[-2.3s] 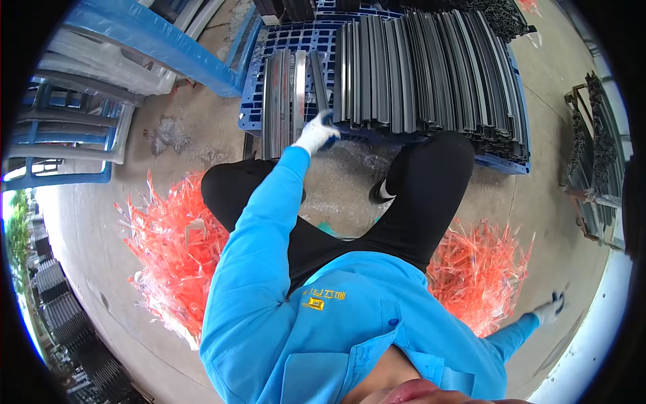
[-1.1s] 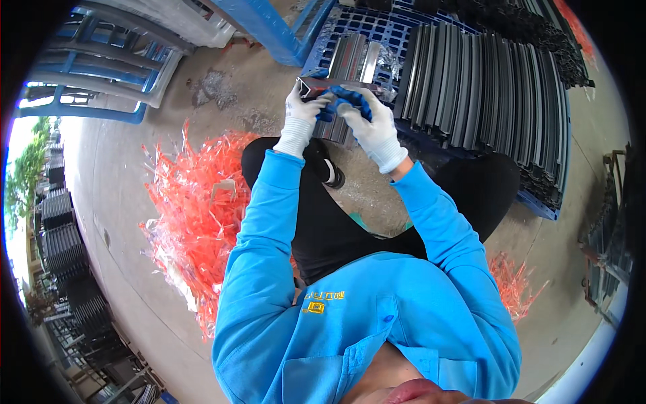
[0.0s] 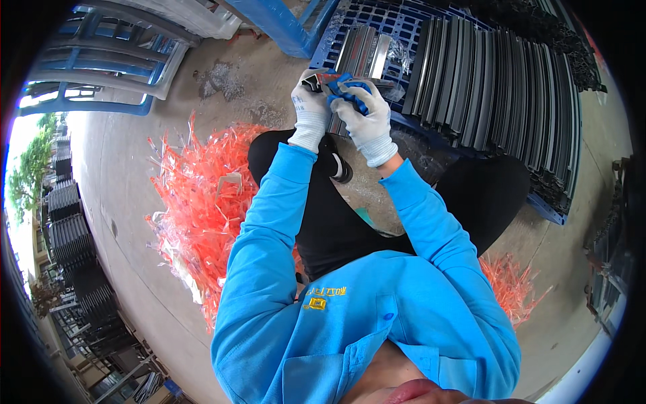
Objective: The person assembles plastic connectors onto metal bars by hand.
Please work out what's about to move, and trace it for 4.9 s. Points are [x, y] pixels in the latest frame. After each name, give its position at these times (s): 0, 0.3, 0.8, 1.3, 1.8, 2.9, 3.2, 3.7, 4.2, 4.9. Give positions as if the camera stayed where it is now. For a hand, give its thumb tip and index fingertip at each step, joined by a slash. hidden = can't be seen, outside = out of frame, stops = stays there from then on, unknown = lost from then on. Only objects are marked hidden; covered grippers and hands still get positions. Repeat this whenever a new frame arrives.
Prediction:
dark metal channel bar: [348, 84] [341, 84] [343, 85] [346, 87] [341, 98] [345, 93] [343, 95] [346, 103] [312, 111] [218, 108]
red protective film strip: [331, 78] [332, 81] [334, 86] [336, 92] [339, 98] [346, 91] [349, 92] [355, 102] [308, 106] [455, 126]
small metal scraper blade: [327, 90] [330, 89] [336, 87] hidden hidden [394, 88] [386, 94] [371, 106] [331, 105] [543, 172]
right hand: [336, 105]/[337, 90] [352, 90]/[357, 80] [346, 103]/[347, 93] [367, 92]/[368, 85] [348, 106]/[347, 96] [391, 103]/[385, 100] [354, 100]/[354, 99] [363, 110]/[361, 107] [328, 121]/[325, 124] [551, 176]/[552, 170]

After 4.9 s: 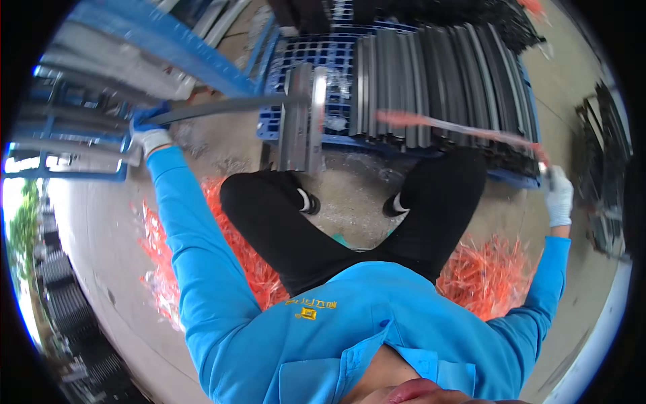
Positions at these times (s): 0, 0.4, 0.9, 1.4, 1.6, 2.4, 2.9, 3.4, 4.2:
dark metal channel bar: [224, 105] [191, 102] [379, 49] [367, 84] [367, 84] hidden hidden hidden hidden
dark metal channel bar: [318, 109] [318, 109] [318, 109] [318, 109] [318, 109] [318, 109] [264, 164] [255, 162] [223, 196]
red protective film strip: [459, 128] [553, 229] [524, 231] [522, 235] hidden hidden hidden hidden hidden
small metal scraper blade: [546, 177] [535, 239] [520, 284] hidden hidden hidden [320, 140] [314, 145] [228, 198]
left hand: [145, 106]/[146, 110] [118, 138]/[127, 126] [402, 87]/[395, 69] [373, 127]/[368, 97] [296, 159]/[283, 145] [274, 206]/[265, 191] [278, 205]/[266, 188] [270, 189]/[266, 172] [217, 209]/[204, 197]
right hand: [553, 180]/[554, 175] [548, 273]/[543, 277] [516, 285]/[518, 280] [532, 307]/[528, 302] [536, 279]/[533, 283] [428, 143]/[427, 135] [322, 148]/[324, 145] [317, 155]/[321, 149] [230, 194]/[226, 206]

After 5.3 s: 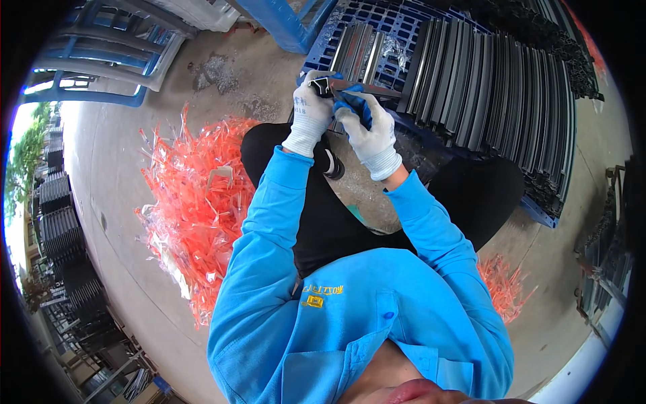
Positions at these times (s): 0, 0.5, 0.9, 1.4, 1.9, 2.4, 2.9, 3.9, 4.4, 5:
small metal scraper blade: [335, 92] [344, 96] [349, 93] [339, 90] [342, 93] [338, 92] [338, 92] [341, 93] stops
right hand: [343, 114]/[345, 95] [353, 102]/[341, 105] [358, 100]/[349, 102] [347, 102]/[340, 103] [350, 110]/[352, 92] [348, 117]/[349, 96] [350, 114]/[349, 98] [351, 116]/[353, 103] [352, 113]/[355, 102] [362, 103]/[364, 95]

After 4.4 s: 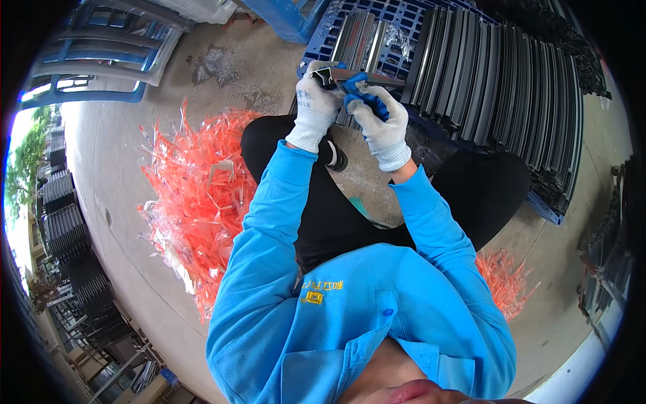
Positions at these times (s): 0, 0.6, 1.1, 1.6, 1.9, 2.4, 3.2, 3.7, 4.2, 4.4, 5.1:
small metal scraper blade: [341, 86] [345, 86] [342, 84] [343, 84] [343, 83] [345, 84] [352, 89] stops
left hand: [354, 83]/[335, 71] [350, 82]/[337, 71] [345, 83]/[336, 70] [350, 83]/[336, 72] [351, 81]/[336, 70] [355, 82]/[340, 70] [360, 83]/[345, 72] [369, 87]/[345, 69] [369, 87]/[345, 68] [361, 84]/[346, 71] [362, 86]/[345, 73]
right hand: [354, 107]/[356, 95] [364, 97]/[366, 88] [356, 102]/[356, 92] [366, 93]/[368, 87] [356, 101]/[357, 92] [358, 104]/[359, 95] [362, 108]/[364, 100] stops

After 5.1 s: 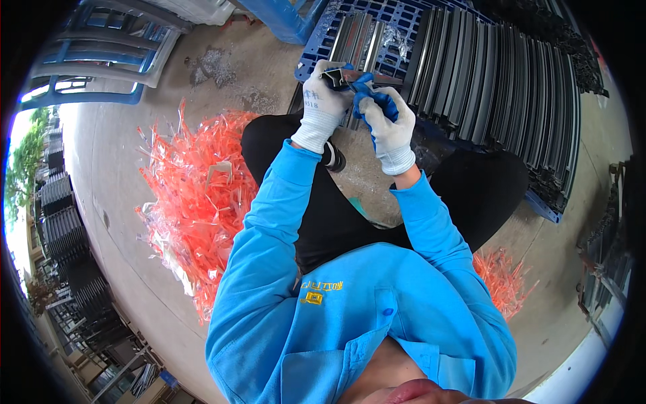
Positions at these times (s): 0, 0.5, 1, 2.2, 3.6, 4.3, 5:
dark metal channel bar: [359, 77] [355, 88] [360, 77] [347, 84] [359, 92] [344, 78] [308, 63]
red protective film strip: [351, 75] [356, 88] [349, 75] hidden hidden hidden [338, 75]
small metal scraper blade: [351, 87] [384, 61] [349, 87] [371, 63] [378, 72] [384, 60] [389, 67]
left hand: [358, 86]/[341, 73] [358, 86]/[342, 74] [354, 84]/[342, 70] [358, 91]/[356, 70] [366, 106]/[368, 77] [354, 73]/[347, 64] [227, 34]/[244, 36]
right hand: [361, 105]/[364, 97] [387, 77]/[389, 72] [358, 102]/[360, 94] [362, 81]/[361, 75] [371, 91]/[372, 90] [372, 64]/[367, 69] [385, 73]/[372, 79]

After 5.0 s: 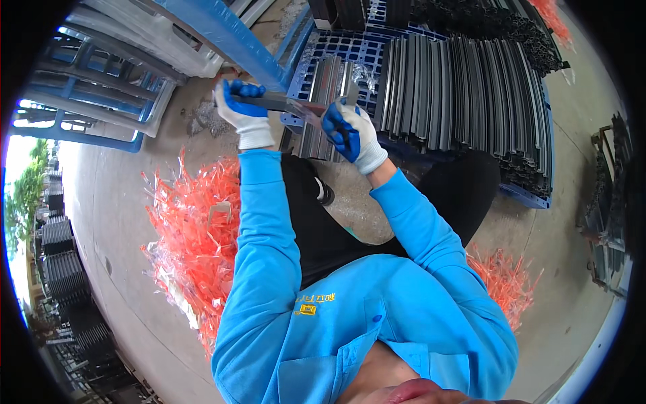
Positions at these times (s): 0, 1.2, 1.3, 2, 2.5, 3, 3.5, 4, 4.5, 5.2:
dark metal channel bar: [288, 104] [474, 63] [491, 70] [487, 92] hidden hidden hidden hidden hidden hidden
dark metal channel bar: [344, 87] [344, 87] [344, 87] [344, 87] [344, 87] [345, 97] [342, 96] [325, 112] [309, 106] [313, 111]
red protective film strip: [311, 110] [539, 281] [537, 283] hidden hidden hidden hidden hidden hidden hidden
small metal scraper blade: [350, 97] [534, 295] [529, 300] [522, 324] [555, 301] hidden hidden hidden hidden [304, 120]
clear plastic wrap scrap: hidden hidden hidden [358, 114] [358, 114] [358, 114] [348, 133] [349, 126] [326, 98] [313, 98]
left hand: [223, 84]/[235, 85] [463, 85]/[472, 70] [493, 130]/[505, 127] [479, 131]/[486, 108] [338, 155]/[329, 134] [354, 151]/[350, 133] [308, 105]/[324, 96] [316, 113]/[331, 100] [320, 115]/[303, 100] [315, 116]/[298, 108]
right hand: [348, 103]/[339, 110] [533, 291]/[525, 295] [529, 292]/[521, 297] [524, 321]/[523, 323] [555, 295]/[554, 300] [541, 191]/[547, 183] [422, 141]/[425, 123] [350, 123]/[352, 108] [352, 105]/[354, 92] [318, 136]/[315, 120]

